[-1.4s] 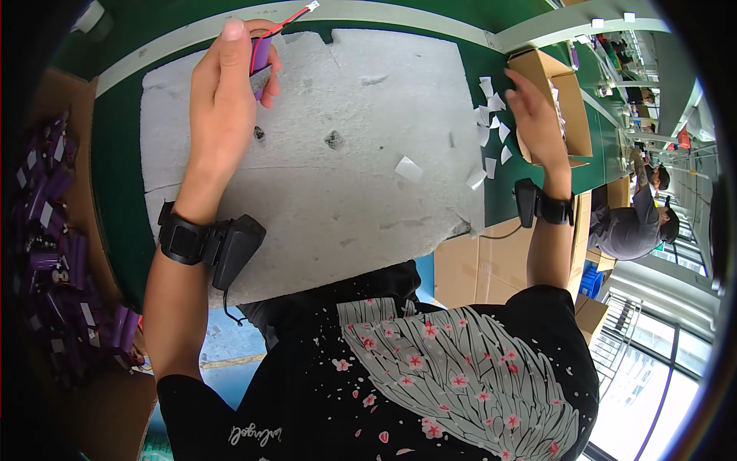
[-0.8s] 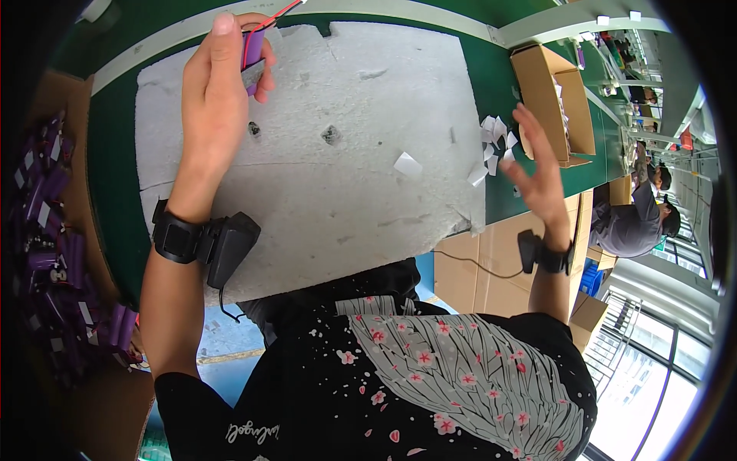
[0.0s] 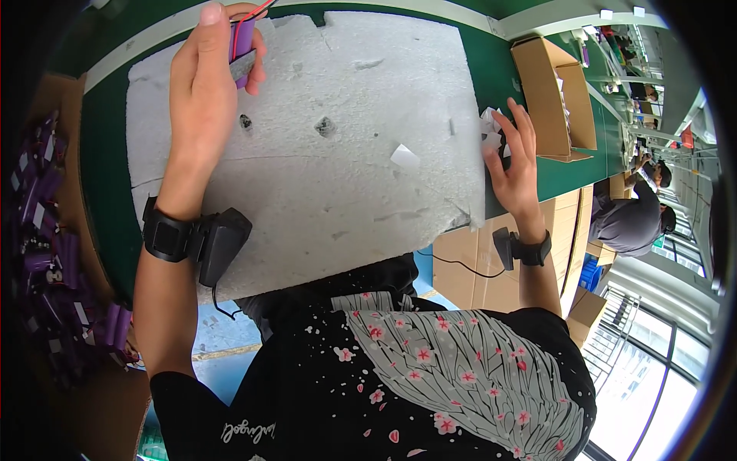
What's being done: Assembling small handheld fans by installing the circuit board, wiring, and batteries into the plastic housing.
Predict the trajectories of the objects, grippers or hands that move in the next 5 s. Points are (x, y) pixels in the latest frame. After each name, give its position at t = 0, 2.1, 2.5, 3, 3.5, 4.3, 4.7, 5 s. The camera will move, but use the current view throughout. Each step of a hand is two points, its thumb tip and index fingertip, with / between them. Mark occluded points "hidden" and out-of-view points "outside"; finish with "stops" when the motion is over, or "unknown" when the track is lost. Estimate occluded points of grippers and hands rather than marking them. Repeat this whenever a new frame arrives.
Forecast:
purple battery pack with wire lead: (242, 44) (243, 44) (242, 47) (242, 45) (243, 44) (241, 53) (243, 56) (226, 56)
small clump of white paper scraps: hidden (514, 152) (514, 158) (569, 127) hidden hidden hidden hidden
small white paper scrap: hidden (490, 152) (490, 152) (490, 152) (573, 112) hidden hidden hidden
white square paper slip: (404, 157) (404, 157) (404, 157) (404, 157) (404, 157) (485, 112) hidden hidden
left hand: (207, 7)/(258, 14) (213, 4)/(261, 17) (211, 8)/(259, 19) (212, 9)/(260, 21) (215, 7)/(264, 20) (215, 19)/(262, 34) (199, 15)/(254, 22) (179, 23)/(237, 21)
right hand: (492, 146)/(496, 116) (528, 165)/(529, 131) (514, 165)/(510, 139) (557, 125)/(566, 103) (565, 116)/(567, 111) (494, 120)/(494, 107) (558, 44)/(557, 25) unknown

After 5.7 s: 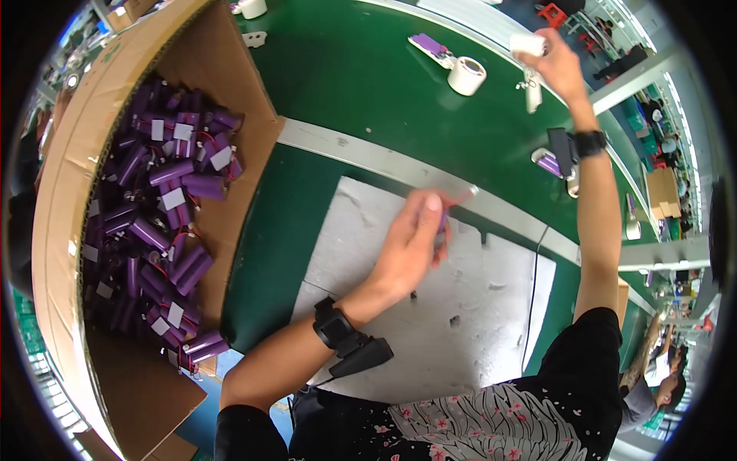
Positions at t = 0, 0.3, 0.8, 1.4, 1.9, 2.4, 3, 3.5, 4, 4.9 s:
purple battery pack with wire lead: (440, 225) (410, 208) (452, 249) (501, 291) (479, 331) (488, 324) (480, 328) (513, 328) (506, 314) (498, 323)
cream handheld fan housing: (531, 69) (516, 289) (457, 319) (467, 294) stops
small green circuit board: hidden (494, 283) (434, 313) (450, 300) (457, 303) (460, 305) (454, 308) (458, 301) stops
left hand: (429, 194)/(446, 204) (411, 175)/(419, 176) (467, 243)/(467, 207) (451, 316)/(449, 293) (448, 314)/(463, 297) (446, 317)/(465, 297) (437, 302)/(454, 305) (445, 304)/(461, 303) (442, 307)/(452, 299) (468, 305)/(456, 302)
right hand: (518, 55)/(530, 41) (510, 198)/(522, 193) (477, 311)/(498, 266) (465, 299)/(485, 292) (462, 310)/(479, 314) (465, 308)/(482, 310) (463, 316)/(471, 308) (473, 317)/(495, 301) (507, 315)/(500, 297) (478, 309)/(481, 305)

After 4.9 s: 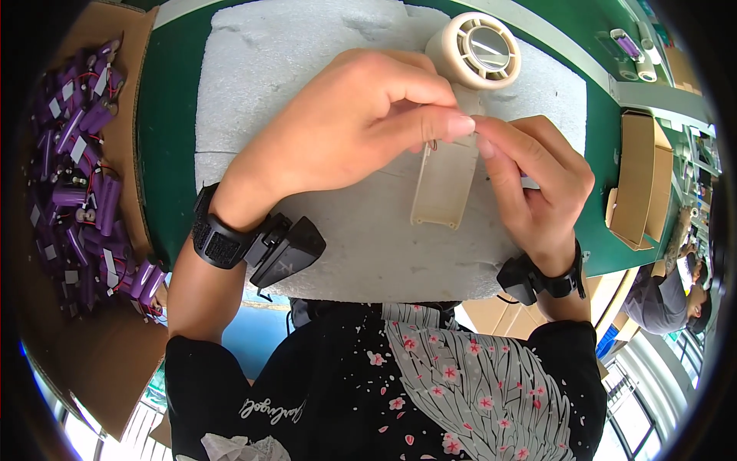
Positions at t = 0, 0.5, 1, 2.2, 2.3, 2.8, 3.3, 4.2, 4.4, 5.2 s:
purple battery pack with wire lead: (521, 163) (515, 173) (514, 160) (512, 163) (513, 164) (510, 166) (510, 155) (511, 150) (516, 145) (517, 148)
small green circuit board: (423, 111) (423, 112) (445, 108) (452, 111) (454, 110) (457, 114) (464, 114) (469, 114) (471, 108) (466, 113)
left hand: (458, 129)/(438, 129) (424, 147)/(450, 121) (425, 137)/(461, 97) (425, 131)/(462, 97) (425, 129)/(469, 96) (416, 121)/(474, 97) (425, 117)/(467, 94) (426, 123)/(450, 104) (429, 127)/(451, 100) (435, 130)/(457, 100)
right hand: (480, 138)/(483, 130) (459, 150)/(462, 142) (461, 147)/(460, 145) (462, 141)/(464, 145) (463, 141)/(465, 135) (464, 134)/(487, 101) (458, 129)/(482, 102) (457, 122)/(478, 98) (458, 124)/(478, 102) (471, 126)/(482, 116)

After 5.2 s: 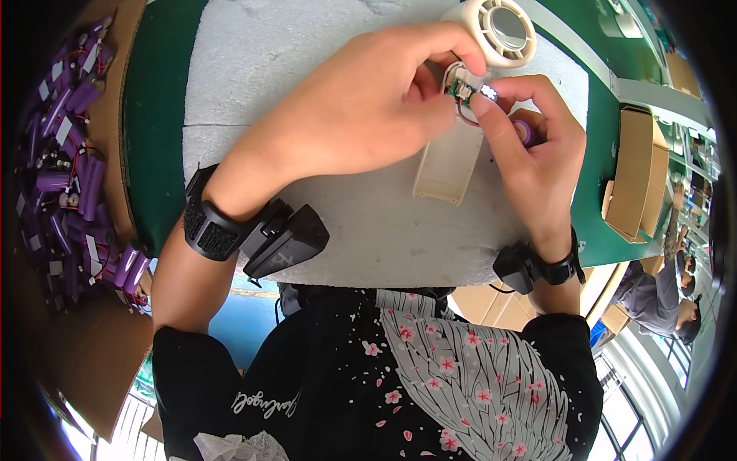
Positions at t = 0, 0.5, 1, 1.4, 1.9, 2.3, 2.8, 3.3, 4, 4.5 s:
purple battery pack with wire lead: (524, 131) (524, 134) (525, 134) (524, 133) (517, 162) (516, 153) (532, 127) (515, 152) (453, 133) (452, 128)
cream handheld fan housing: (469, 100) (468, 99) (466, 99) (465, 100) (468, 101) (447, 65) (453, 67) (449, 67) stops
small green circuit board: (473, 93) (472, 93) (470, 95) (469, 94) (473, 107) (447, 61) (452, 65) (451, 71) (461, 71) (459, 69)
left hand: (442, 108)/(465, 78) (447, 106)/(465, 78) (443, 107)/(465, 76) (445, 106)/(477, 82) (437, 104)/(481, 95) (451, 76)/(487, 54) (450, 82)/(471, 50) (455, 81)/(470, 54) (464, 67)/(485, 52) (458, 63)/(488, 46)
right hand: (478, 106)/(489, 97) (481, 106)/(488, 83) (478, 110)/(486, 92) (478, 107)/(486, 87) (480, 135)/(492, 112) (542, 222)/(486, 73) (561, 189)/(484, 73) (534, 215)/(492, 81) (466, 176)/(456, 100) (467, 176)/(459, 119)

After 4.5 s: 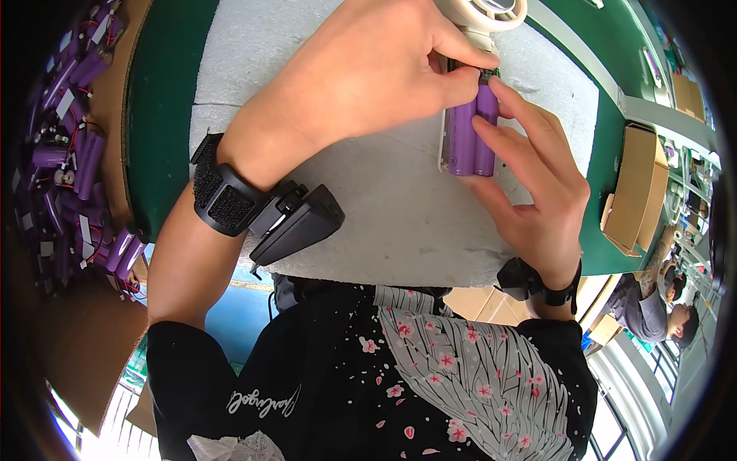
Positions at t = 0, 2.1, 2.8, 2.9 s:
small green circuit board: (487, 74) (473, 64) (480, 67) (479, 68)
left hand: (488, 68)/(517, 55) (483, 73)/(495, 46) (465, 101)/(490, 68) (467, 102)/(490, 70)
right hand: (478, 178)/(479, 122) (467, 161)/(506, 142) (474, 148)/(496, 81) (476, 146)/(500, 79)

